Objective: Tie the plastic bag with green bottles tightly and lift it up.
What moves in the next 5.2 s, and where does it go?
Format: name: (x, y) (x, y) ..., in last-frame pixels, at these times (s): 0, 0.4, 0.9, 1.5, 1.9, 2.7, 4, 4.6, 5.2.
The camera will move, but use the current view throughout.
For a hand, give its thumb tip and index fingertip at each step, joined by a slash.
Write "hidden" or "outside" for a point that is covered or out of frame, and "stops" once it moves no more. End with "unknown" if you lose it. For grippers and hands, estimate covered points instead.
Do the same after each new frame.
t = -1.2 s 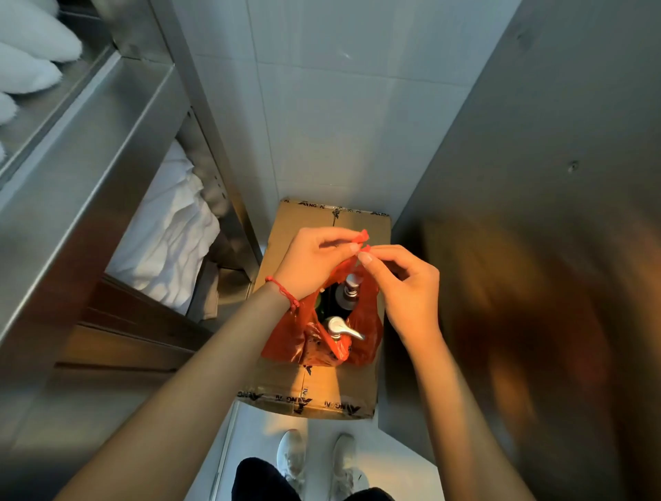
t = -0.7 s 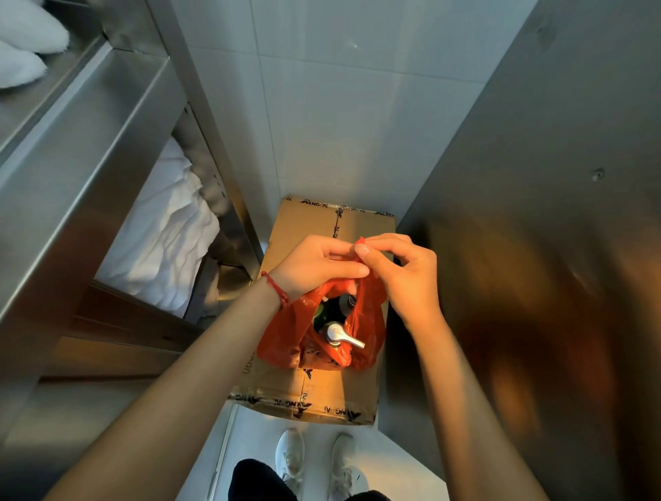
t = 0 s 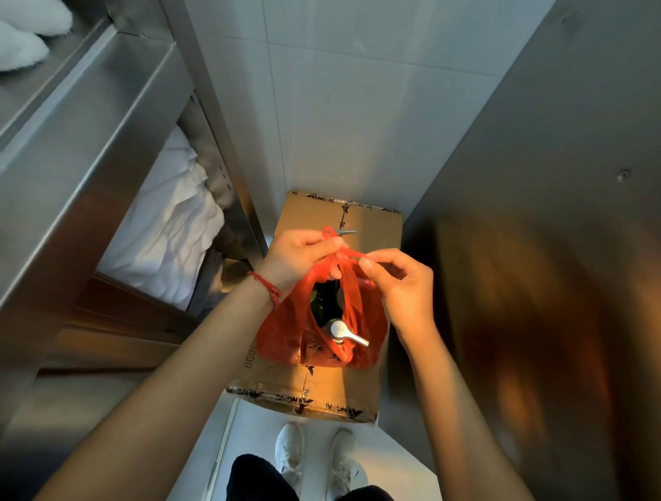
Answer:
red plastic bag with green pump bottles: (325, 315) (317, 318) (318, 320) (331, 313) (329, 316) (333, 320) (329, 456) outside outside
left hand: (341, 239)/(348, 250) (331, 244)/(341, 252) (340, 251)/(346, 254) (342, 250)/(350, 252) (275, 277)/(275, 278) (348, 253)/(351, 241) (280, 350)/(277, 317) outside unknown
right hand: (359, 262)/(361, 259) (329, 282)/(337, 277) (329, 272)/(338, 297) (352, 258)/(351, 256) (415, 284)/(415, 282) (358, 252)/(358, 251) (331, 357)/(324, 379) outside unknown

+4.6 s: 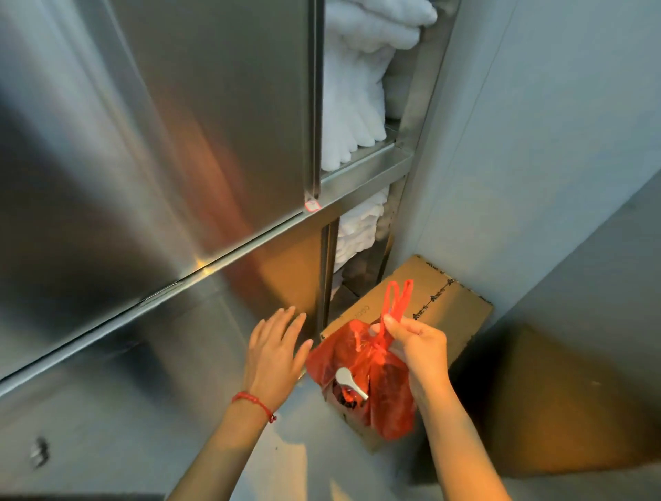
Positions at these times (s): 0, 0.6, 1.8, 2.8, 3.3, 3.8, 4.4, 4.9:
red plastic bag with green pump bottles: (367, 377) outside hidden hidden hidden hidden hidden hidden
left hand: (308, 341)/(300, 330) (124, 500)/(133, 490) unknown
right hand: (380, 315)/(374, 322) (268, 406)/(262, 429) unknown

